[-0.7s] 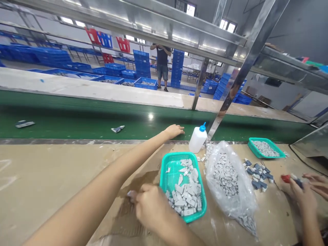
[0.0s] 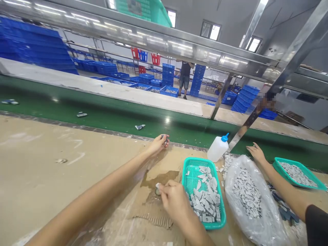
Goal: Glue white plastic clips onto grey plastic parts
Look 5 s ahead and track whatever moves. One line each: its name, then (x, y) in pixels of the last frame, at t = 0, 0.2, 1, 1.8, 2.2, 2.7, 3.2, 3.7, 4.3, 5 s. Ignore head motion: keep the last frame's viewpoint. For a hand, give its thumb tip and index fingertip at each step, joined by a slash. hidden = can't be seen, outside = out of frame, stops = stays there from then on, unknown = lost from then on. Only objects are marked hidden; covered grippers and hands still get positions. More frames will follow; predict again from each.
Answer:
white plastic clip: (158, 186) (146, 191) (126, 187) (130, 186) (128, 183) (110, 176) (122, 165) (136, 151) (148, 133) (136, 134)
grey plastic part: (166, 139) (141, 157) (136, 189) (137, 188) (137, 186) (129, 179) (136, 167) (144, 154) (152, 134) (140, 134)
white plastic clip: hidden hidden hidden hidden hidden hidden hidden hidden (174, 186) (162, 186)
left hand: (169, 134)/(168, 138) (150, 152)/(154, 154) (156, 198)/(160, 188) (158, 192)/(163, 188) (158, 190)/(161, 187) (148, 175)/(152, 170) (146, 163)/(150, 158) (150, 154)/(153, 148) (161, 134)/(158, 132) (149, 133)/(149, 130)
right hand: (161, 189)/(156, 192) (162, 190)/(156, 190) (166, 188)/(156, 182) (168, 189)/(153, 185) (161, 189)/(152, 183) (186, 169)/(184, 165) (192, 200)/(188, 189) (187, 206)/(185, 202) (175, 188)/(171, 185) (163, 188)/(160, 185)

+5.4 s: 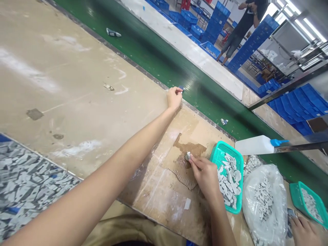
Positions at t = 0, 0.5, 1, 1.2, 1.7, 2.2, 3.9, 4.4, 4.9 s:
white plastic clip: (198, 89) (198, 83) (198, 76) (198, 76) (198, 76) (198, 76) (198, 76) (198, 76) hidden
grey plastic part: (181, 91) (179, 79) stops
white plastic clip: (189, 156) (189, 155) (190, 154) (190, 154) (191, 153) (193, 152) (194, 152) (194, 155) (195, 158)
left hand: (178, 94)/(182, 92) (177, 93)/(182, 91) (182, 97)/(187, 95) (180, 95)/(184, 93) (174, 94)/(175, 87) (175, 95)/(175, 88) unknown
right hand: (191, 160)/(186, 157) (192, 159)/(187, 154) (193, 158)/(190, 152) (193, 157)/(189, 152) (193, 157)/(190, 152) (193, 157)/(191, 150) (195, 156)/(192, 151) (197, 158)/(192, 153) (196, 162)/(194, 156)

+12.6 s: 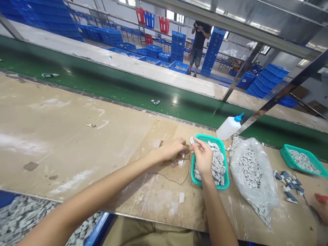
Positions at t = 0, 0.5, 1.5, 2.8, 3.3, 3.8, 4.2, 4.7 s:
white plastic clip: (192, 140) (194, 140) (193, 140) (194, 140) (199, 140) (193, 140) stops
white plastic clip: (183, 154) (182, 147) (178, 140) (212, 123) outside hidden hidden hidden
left hand: (181, 151)/(184, 155) (178, 146)/(183, 149) (179, 146)/(181, 146) (204, 127)/(201, 127) outside outside (150, 179)/(149, 165) (152, 180)/(156, 178)
right hand: (193, 143)/(192, 138) (194, 142)/(194, 138) (194, 143)/(193, 138) (195, 142)/(192, 138) (200, 138)/(200, 131) (196, 138)/(196, 133) (196, 142)/(195, 139) (195, 142)/(195, 139)

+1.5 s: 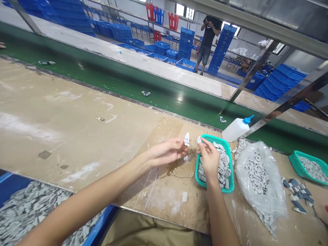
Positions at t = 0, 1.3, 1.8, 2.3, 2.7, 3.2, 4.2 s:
white plastic clip: (199, 140) (200, 140) (207, 141) (199, 140) (200, 140) (200, 140) (238, 144)
white plastic clip: (187, 139) (231, 125) hidden hidden hidden hidden hidden
left hand: (186, 146)/(188, 145) (218, 129)/(212, 128) outside outside (155, 177)/(154, 162) (157, 177)/(160, 175) (244, 129)/(240, 115)
right hand: (200, 143)/(199, 138) (201, 142)/(198, 138) (208, 139)/(208, 131) (203, 139)/(203, 134) (202, 142)/(200, 139) (201, 143)/(201, 139) (231, 144)/(233, 140)

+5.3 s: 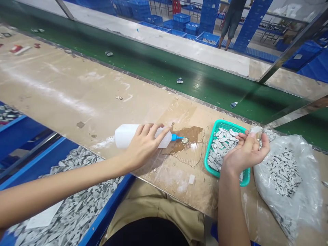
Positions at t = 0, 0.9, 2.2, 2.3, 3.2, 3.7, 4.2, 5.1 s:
white plastic clip: (256, 131) (260, 132) (185, 137) (182, 138) (181, 137) (181, 137) (182, 135) (188, 131)
white glue bottle with blue nozzle: (143, 137) (191, 95) (262, 117) stops
grey plastic part: (234, 105) (234, 105) (234, 105) (234, 105) (234, 105) (234, 105) (182, 82) (178, 126)
left hand: (157, 140)/(169, 128) (207, 98)/(204, 75) (161, 146)/(162, 142) (160, 154)/(164, 150) (158, 152)/(163, 149) (157, 117)/(160, 117) (184, 87)/(180, 82) (175, 127)/(175, 120)
right hand: (254, 135)/(263, 134) (258, 136)/(264, 135) (187, 140)/(184, 138) (186, 141)/(183, 138) (184, 142)/(182, 138) (183, 142)/(181, 137) (187, 142)/(179, 136) (192, 136)/(188, 132)

